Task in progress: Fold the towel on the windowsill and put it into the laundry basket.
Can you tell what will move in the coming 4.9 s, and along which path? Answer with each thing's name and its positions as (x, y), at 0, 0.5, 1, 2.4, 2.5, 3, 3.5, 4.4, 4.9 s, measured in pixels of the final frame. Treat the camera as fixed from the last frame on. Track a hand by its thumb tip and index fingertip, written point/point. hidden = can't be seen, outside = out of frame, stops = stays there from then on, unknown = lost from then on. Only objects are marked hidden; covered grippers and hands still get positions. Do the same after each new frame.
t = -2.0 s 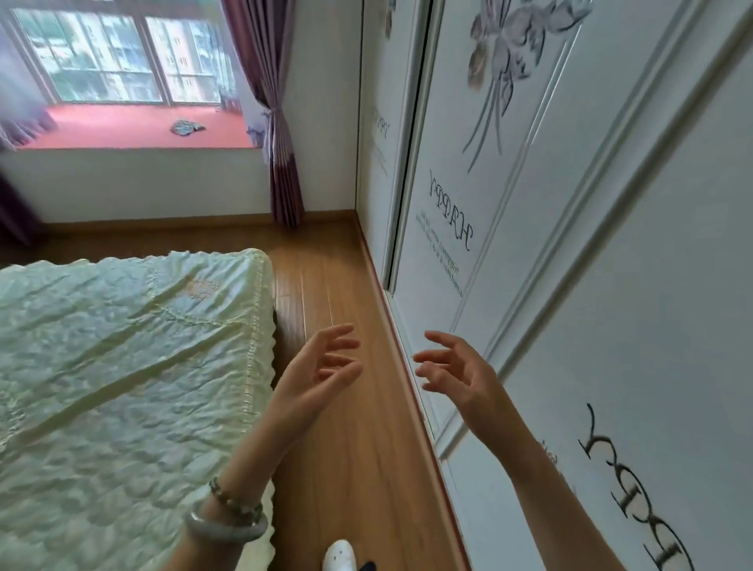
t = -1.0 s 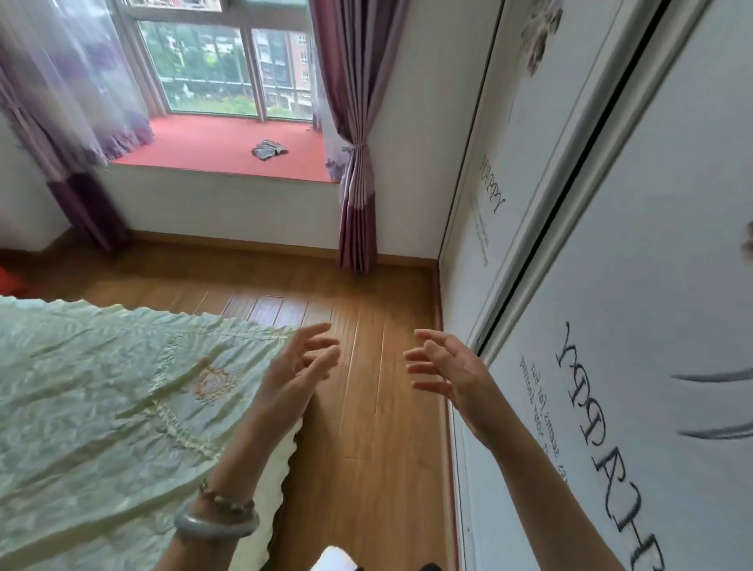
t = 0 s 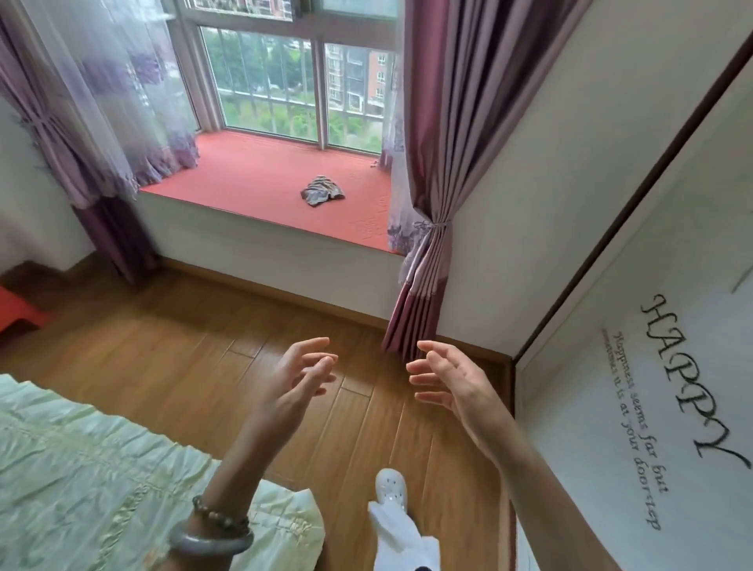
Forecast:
small patterned towel: (321, 191) (321, 191) (321, 191) (321, 191) (321, 191) (323, 191) (321, 182) (306, 125) (295, 93)
left hand: (334, 359)/(331, 343) (324, 203)/(317, 207) (272, 143)/(271, 152) (285, 151)/(288, 153) (290, 162)/(292, 164) (300, 197)/(302, 192) (305, 187)/(301, 185) (286, 130)/(285, 124) (270, 70)/(271, 64)
right hand: (431, 356)/(414, 344) (375, 200)/(368, 201) (316, 151)/(312, 152) (302, 155)/(305, 158) (305, 164)/(308, 167) (307, 205)/(315, 203) (318, 187)/(318, 189) (318, 93)/(314, 93) (321, 61)/(321, 60)

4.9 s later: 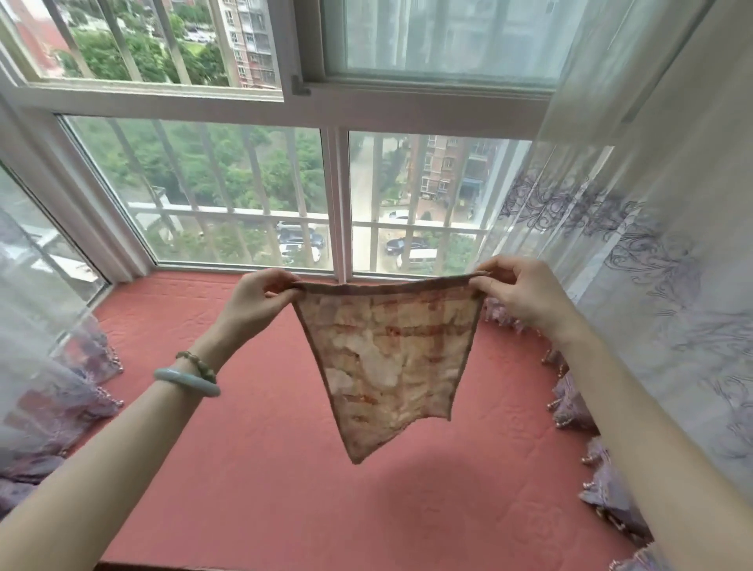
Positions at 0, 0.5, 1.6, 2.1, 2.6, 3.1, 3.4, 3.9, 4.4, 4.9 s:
small patterned towel: (388, 353) (374, 327) (373, 337) (369, 463) (369, 462) (370, 451) (370, 450) (370, 445) stops
left hand: (299, 293)/(305, 287) (286, 276)/(293, 266) (301, 321)/(307, 315) (288, 490)/(291, 486) (310, 473)/(314, 472) (324, 403)/(326, 401) (327, 397)/(327, 398) (331, 422)/(332, 409) (324, 511)/(315, 494) (316, 488)/(311, 495)
right hand: (472, 281)/(470, 277) (469, 277)/(468, 272) (466, 314)/(462, 308) (458, 490)/(454, 488) (432, 472)/(430, 470) (420, 409)/(422, 408) (416, 402)/(417, 402) (411, 424)/(410, 416) (423, 523)/(425, 497) (430, 492)/(430, 496)

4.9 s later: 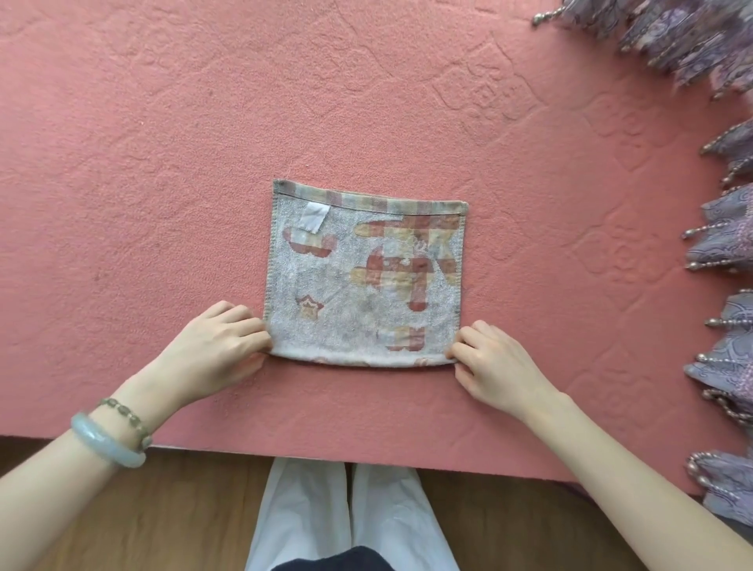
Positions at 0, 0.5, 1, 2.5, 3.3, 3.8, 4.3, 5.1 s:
small patterned towel: (365, 279) (367, 254) (368, 234) (370, 255) (296, 308) (293, 310) (295, 312) (285, 300)
left hand: (263, 348)/(257, 354) (247, 283)/(253, 275) (278, 181)/(278, 178) (288, 257)/(294, 260) (242, 243)/(242, 252) (228, 232)/(218, 213) (250, 221)/(247, 213) (226, 218)/(222, 213)
right hand: (463, 361)/(461, 364) (475, 291)/(467, 280) (466, 202)/(470, 196) (444, 320)/(446, 325) (284, 413)/(295, 417) (338, 256)/(334, 247) (320, 216)/(314, 202) (335, 218)/(325, 211)

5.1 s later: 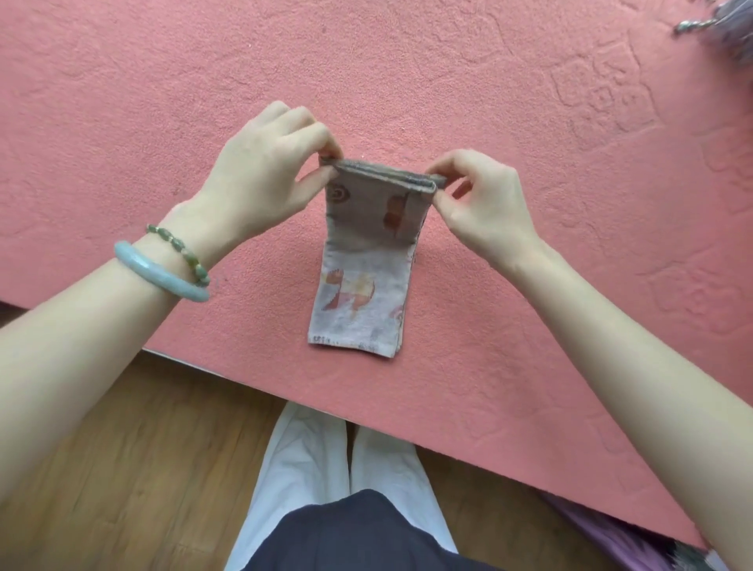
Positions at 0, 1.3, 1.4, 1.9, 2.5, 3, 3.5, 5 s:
small patterned towel: (368, 259) (361, 300) (361, 300) (361, 300) (361, 300) (362, 301) (366, 304) hidden
left hand: (333, 162)/(327, 156) (333, 333)/(325, 266) (331, 339)/(321, 261) (335, 340)/(327, 258) (344, 304)/(311, 247) (333, 283)/(316, 280) (335, 306)/(332, 268) unknown
right hand: (436, 189)/(427, 179) (393, 328)/(405, 270) (394, 335)/(408, 269) (391, 329)/(407, 270) (401, 286)/(418, 250) (396, 294)/(410, 262) (391, 310)/(392, 296) unknown

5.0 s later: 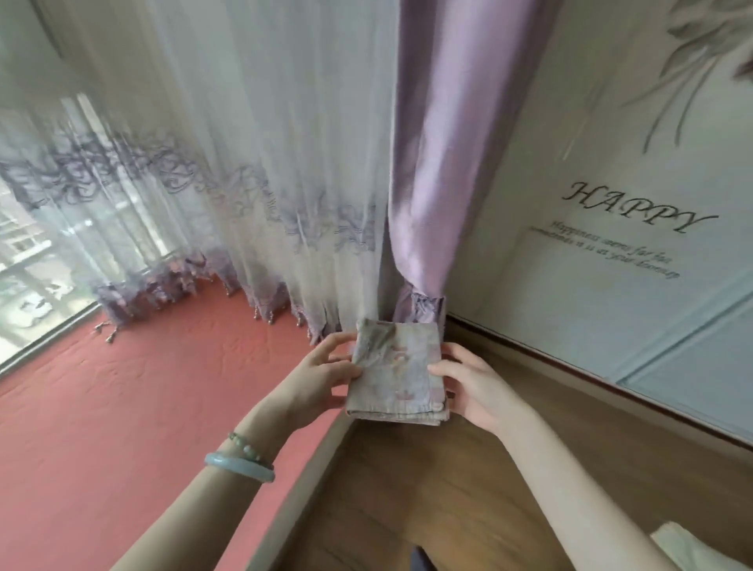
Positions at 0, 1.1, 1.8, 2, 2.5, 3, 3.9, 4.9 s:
small patterned towel: (398, 371) outside outside outside outside outside outside hidden
left hand: (358, 372)/(368, 340) outside outside outside outside outside outside unknown
right hand: (426, 372)/(417, 353) outside outside outside outside outside outside unknown

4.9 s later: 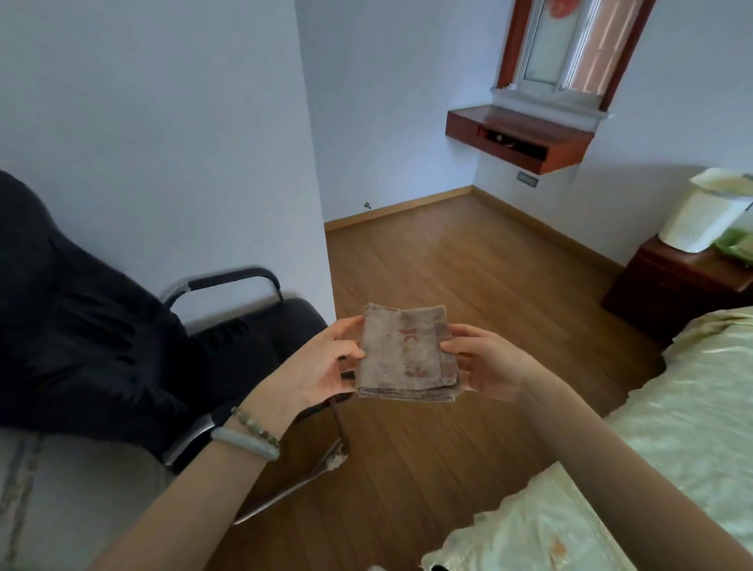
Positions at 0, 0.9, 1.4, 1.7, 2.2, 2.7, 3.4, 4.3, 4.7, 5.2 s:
small patterned towel: (406, 351) (480, 204) (529, 180) (569, 159) (599, 143) (627, 128) (682, 124) (733, 134) (735, 154) (722, 190)
left hand: (365, 354)/(377, 321) (455, 197)/(468, 187) (509, 173)/(521, 166) (550, 153)/(560, 146) (583, 138)/(592, 134) (613, 123)/(624, 120) (668, 120)/(680, 117) (726, 128)/(742, 127) (732, 148)/(749, 149) (721, 183)/(735, 190)
right hand: (438, 350)/(428, 335) (497, 205)/(499, 203) (545, 180)/(547, 181) (585, 159)/(585, 159) (612, 145)/(612, 143) (640, 129)/(639, 127) (693, 125)/(695, 125) (739, 135)/(745, 138) (737, 156)/(744, 160) (720, 192)/(726, 197)

